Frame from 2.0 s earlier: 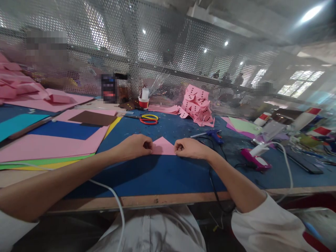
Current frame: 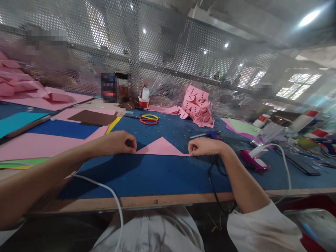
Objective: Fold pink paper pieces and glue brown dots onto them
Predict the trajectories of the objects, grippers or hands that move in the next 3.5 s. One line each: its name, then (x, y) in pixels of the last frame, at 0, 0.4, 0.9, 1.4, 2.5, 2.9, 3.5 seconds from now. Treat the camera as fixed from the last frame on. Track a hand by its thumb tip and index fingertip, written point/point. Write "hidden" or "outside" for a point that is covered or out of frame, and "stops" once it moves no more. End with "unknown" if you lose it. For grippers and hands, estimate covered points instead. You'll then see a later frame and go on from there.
folded pink paper triangle: (162, 147) (162, 147) (162, 147) (159, 147) (160, 147) (160, 139) (159, 132)
left hand: (135, 151)/(133, 152) (132, 151)/(131, 152) (131, 151)/(130, 152) (146, 150)/(148, 151) (149, 151)/(152, 152) (154, 150)/(156, 151) (162, 141)/(160, 146)
right hand: (194, 155)/(192, 155) (196, 155)/(194, 155) (197, 153)/(195, 154) (168, 154)/(164, 155) (169, 155)/(170, 153) (169, 147)/(170, 148) (163, 146)/(165, 147)

